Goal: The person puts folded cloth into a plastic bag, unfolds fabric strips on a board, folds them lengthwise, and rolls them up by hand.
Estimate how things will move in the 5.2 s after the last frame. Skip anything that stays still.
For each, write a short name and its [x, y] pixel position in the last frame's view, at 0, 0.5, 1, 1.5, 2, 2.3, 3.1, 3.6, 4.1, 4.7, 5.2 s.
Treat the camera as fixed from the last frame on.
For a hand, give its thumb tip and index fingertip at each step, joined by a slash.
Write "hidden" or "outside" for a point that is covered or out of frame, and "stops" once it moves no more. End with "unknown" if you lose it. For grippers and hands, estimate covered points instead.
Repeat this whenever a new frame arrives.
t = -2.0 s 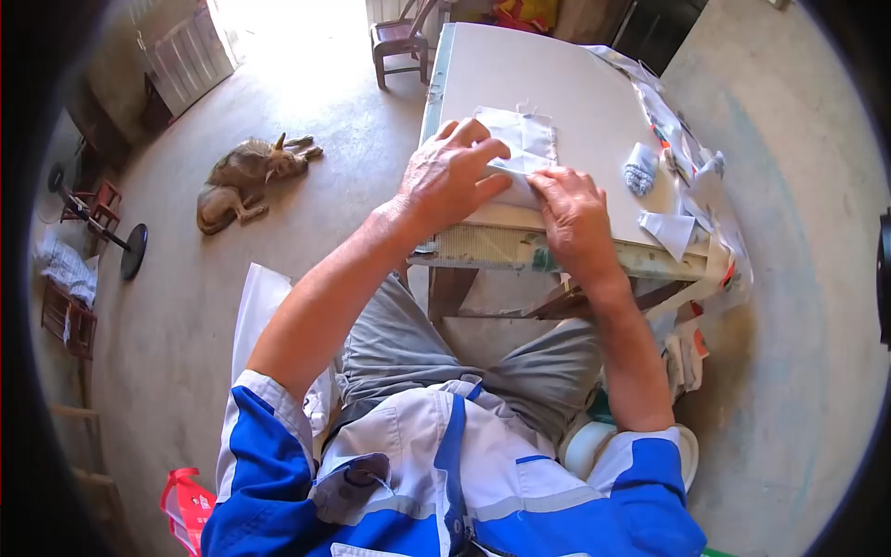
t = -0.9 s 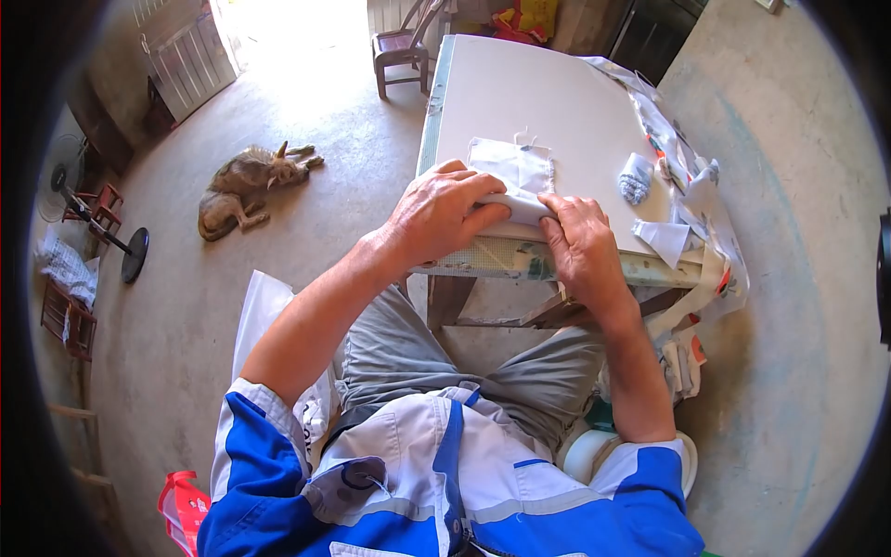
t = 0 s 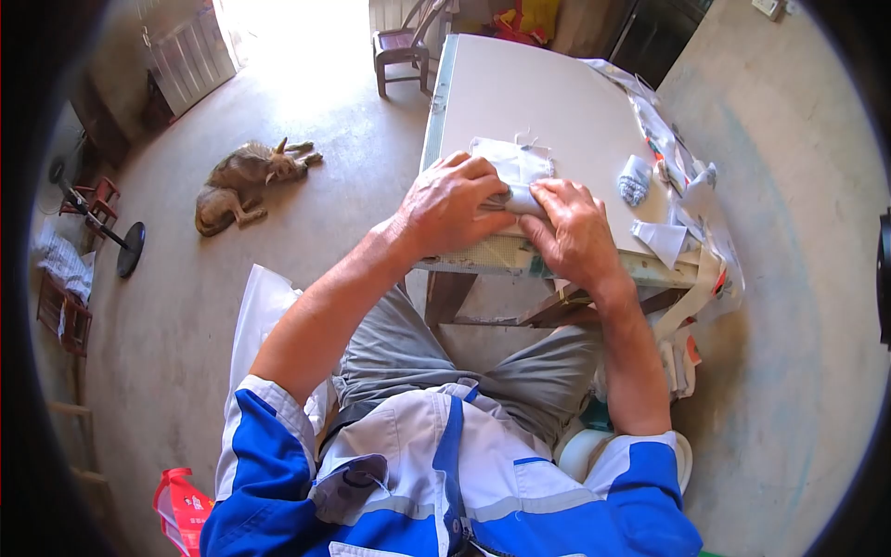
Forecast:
white cloth piece: [514, 184] [515, 203] [523, 191] [518, 194] [517, 216] [519, 208] [518, 199] [521, 269] [492, 312] [438, 344] [345, 363]
left hand: [503, 219]/[502, 191] [496, 241]/[501, 216] [506, 197]/[509, 177] [503, 214]/[502, 192] [495, 242]/[499, 216] [501, 216]/[494, 200] [507, 216]/[503, 190] [496, 292]/[504, 261] [494, 324]/[496, 335] [432, 370]/[429, 364] [309, 368]/[316, 360]
right hand: [527, 223]/[535, 189] [537, 252]/[537, 216] [544, 205]/[544, 177] [528, 223]/[537, 189] [540, 248]/[536, 216] [545, 218]/[543, 193] [524, 226]/[531, 188] [540, 277]/[548, 243] [505, 304]/[509, 278] [454, 337]/[457, 301] [349, 355]/[348, 341]

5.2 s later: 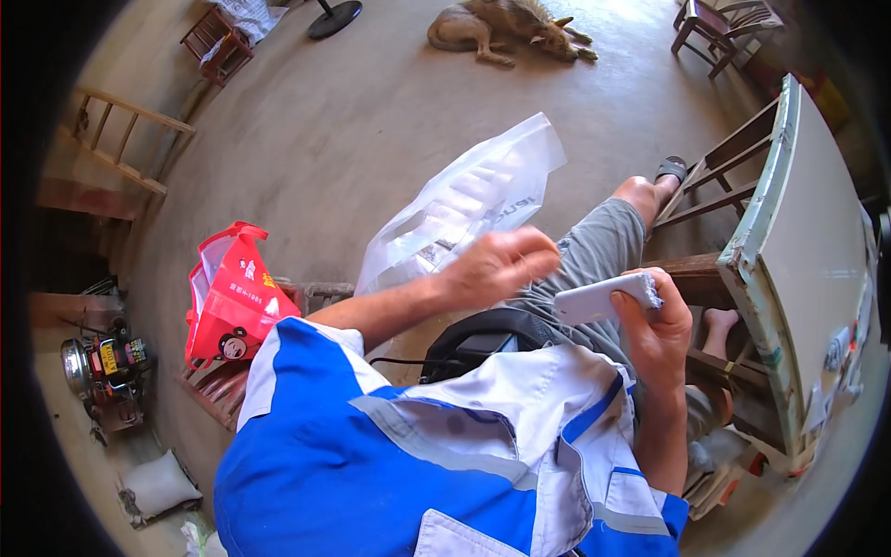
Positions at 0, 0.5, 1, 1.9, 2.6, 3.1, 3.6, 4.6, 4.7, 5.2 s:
white cloth piece: [603, 299] [582, 309] [590, 307] [483, 212] [477, 201] [465, 221] [457, 221] hidden hidden hidden
translucent plastic bag of cloth rolls: [459, 209] [452, 217] [496, 207] stops
left hand: [548, 266]/[554, 260] [492, 254]/[469, 237] [545, 291]/[564, 259] [480, 231]/[478, 222] [466, 208]/[470, 204] [455, 224]/[457, 216] [445, 250]/[456, 224] [502, 220]/[509, 210] [546, 262]/[556, 247] [728, 380]/[738, 386]
right hand: [614, 296]/[625, 283] [588, 309]/[601, 295] [595, 308]/[610, 294] [586, 286]/[594, 255] [605, 296]/[603, 286] [603, 294]/[600, 286] [604, 295]/[602, 287] [638, 348]/[639, 333] [655, 361]/[657, 346] [820, 407]/[827, 399]

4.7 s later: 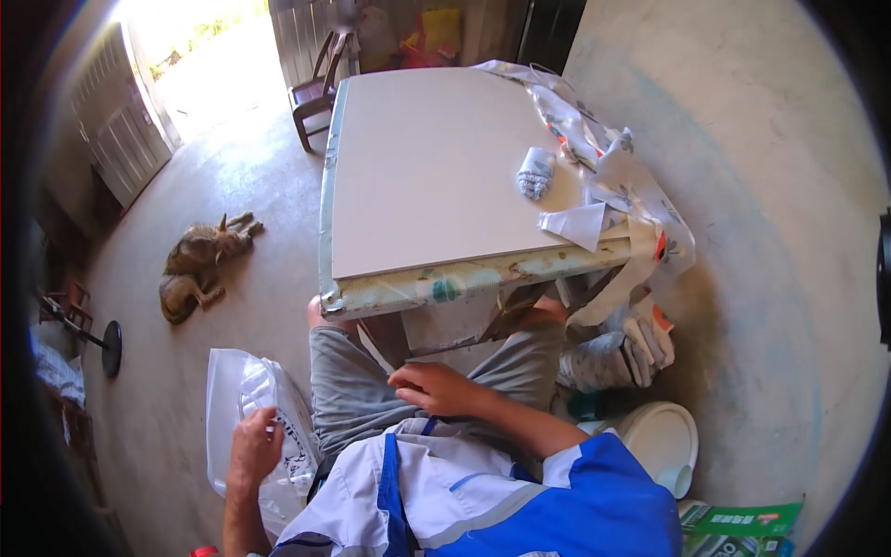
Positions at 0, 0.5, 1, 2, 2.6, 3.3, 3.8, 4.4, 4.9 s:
cream fabric strip with orange prints: [562, 141] [562, 141] [563, 136] [559, 119] [571, 112] [581, 90] [546, 98] [541, 127] [544, 127]
pale blue leaf-print fabric strip: [607, 159] [607, 159] [599, 156] [599, 143] [596, 158] [638, 184] [581, 229] [541, 306] [570, 277]
left hand: [279, 426]/[276, 412] [377, 375]/[388, 368] [417, 231]/[429, 225] [419, 233]/[427, 226] [416, 232]/[425, 226] [420, 234]/[428, 227] [532, 229]/[534, 210] [526, 308]/[524, 303] [556, 228]/[542, 220]
right hand: [399, 396]/[393, 385] [525, 242]/[523, 228] [569, 144]/[579, 145] [544, 160]/[563, 160] [578, 132]/[584, 134] [670, 138]/[651, 125] [597, 176]/[575, 156] [580, 241]/[574, 221] [574, 233]/[564, 213]

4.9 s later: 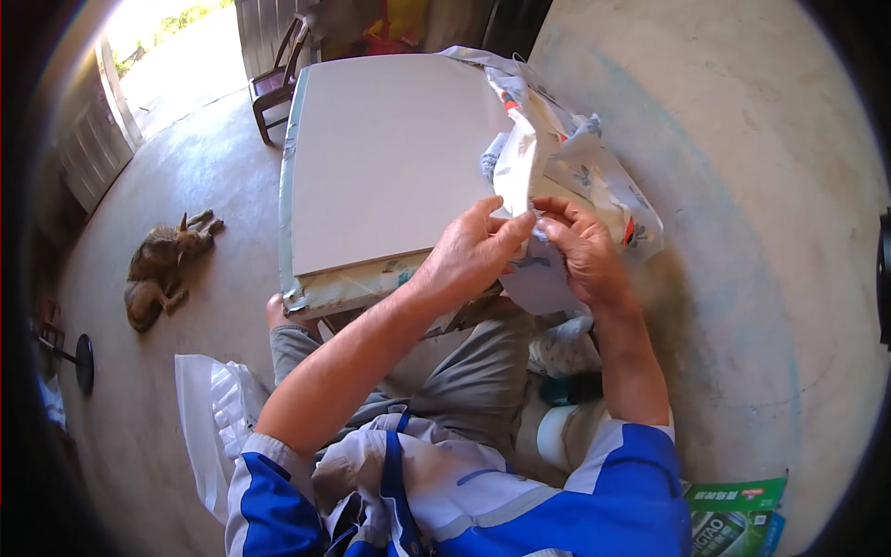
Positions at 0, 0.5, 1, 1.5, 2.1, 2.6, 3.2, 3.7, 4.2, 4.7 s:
blue-white frayed cloth roll: [491, 157] [491, 157] [491, 157] [491, 157] [491, 157] [491, 157] [491, 157] [491, 157] [516, 159] [584, 293]
cream fabric strip with orange prints: [514, 111] [499, 104] [391, 89] [398, 114] [390, 100] [416, 106] [408, 101] [404, 102] [378, 166] [394, 164]
pale blue leaf-print fabric strip: [540, 265] [535, 202] [575, 153] [543, 127] [497, 81] [549, 77] [526, 80] [603, 183] stops
left hand: [526, 215]/[510, 207] [455, 184]/[463, 186] [236, 159]/[243, 148] [305, 223]/[307, 214] [323, 246]/[329, 224] [324, 243]/[332, 221] [322, 242]/[328, 219] [317, 247]/[328, 221] [326, 240]/[330, 228] [323, 240]/[327, 227]
right hand: [544, 219]/[532, 199] [565, 221]/[555, 194] [655, 212]/[655, 200] [562, 147]/[566, 127] [468, 84]/[472, 73] [543, 57]/[541, 49] [524, 89]/[524, 92] [473, 131]/[486, 115] [521, 170]/[513, 140] [604, 297]/[577, 267]

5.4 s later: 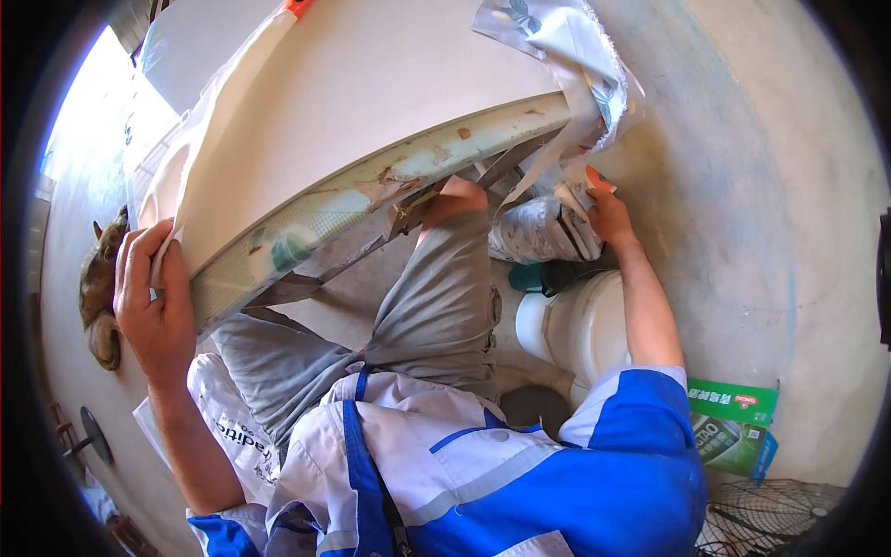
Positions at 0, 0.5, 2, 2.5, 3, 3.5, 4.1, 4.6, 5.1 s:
cream fabric strip with orange prints: [285, 17] outside [314, 10] [316, 8] [314, 9] [314, 9] [314, 9] [264, 1] [237, 25]
pale blue leaf-print fabric strip: [574, 49] [574, 49] outside outside outside outside outside outside outside
left hand: [166, 248]/[165, 228] [163, 251]/[161, 234] [160, 260]/[155, 240] [160, 260]/[156, 240] [160, 256]/[158, 239] [161, 256]/[161, 239] [160, 260]/[160, 246] [144, 294]/[142, 281] [140, 353]/[143, 309]
right hand: [593, 206]/[589, 189] [661, 109]/[665, 98] outside outside outside [502, 30]/outside [547, 45]/[550, 48] [542, 7]/outside [361, 64]/[359, 37]

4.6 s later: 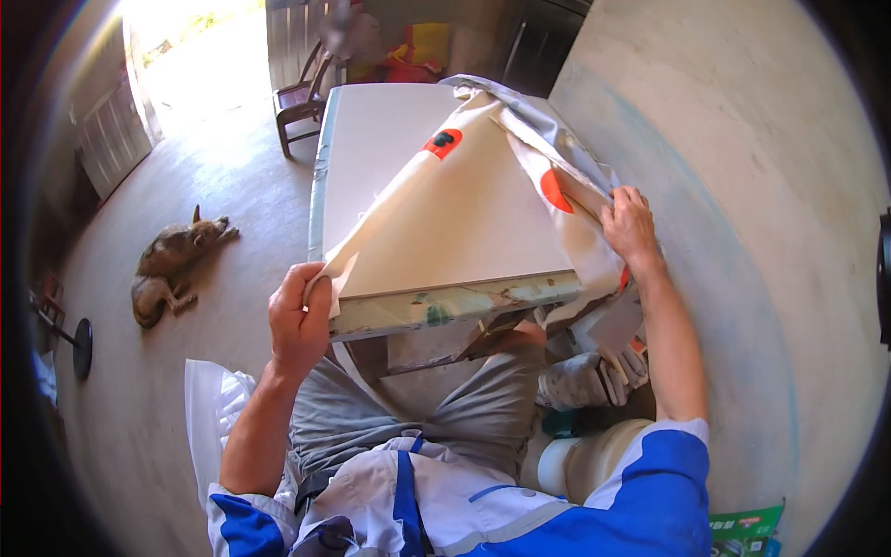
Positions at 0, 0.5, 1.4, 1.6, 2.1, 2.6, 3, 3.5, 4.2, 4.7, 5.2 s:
cream fabric strip with orange prints: [443, 143] [427, 153] [452, 161] [442, 150] [456, 170] stops
pale blue leaf-print fabric strip: [585, 167] [569, 172] [569, 172] [569, 172] [586, 184] [596, 196] [610, 187] [615, 177] [609, 178] [601, 194] [594, 194]
left hand: [322, 282]/[324, 274] [310, 309]/[321, 289] [393, 358]/[375, 366] [334, 325]/[316, 321] [388, 334]/[377, 271] [578, 290]/[591, 253] [581, 288]/[585, 253] [578, 288]/[585, 254] [578, 288]/[581, 258] [581, 286]/[588, 238] [579, 280]/[576, 243]
right hand: [607, 204]/[613, 196] [501, 222]/[503, 203] [501, 219]/[504, 207] [511, 206]/[515, 185] [603, 208]/[614, 202] [611, 191]/[602, 195] [639, 178]/[624, 174] [628, 163]/[631, 159] [611, 179]/[614, 179] [600, 195]/[593, 193] [598, 206]/[598, 196]

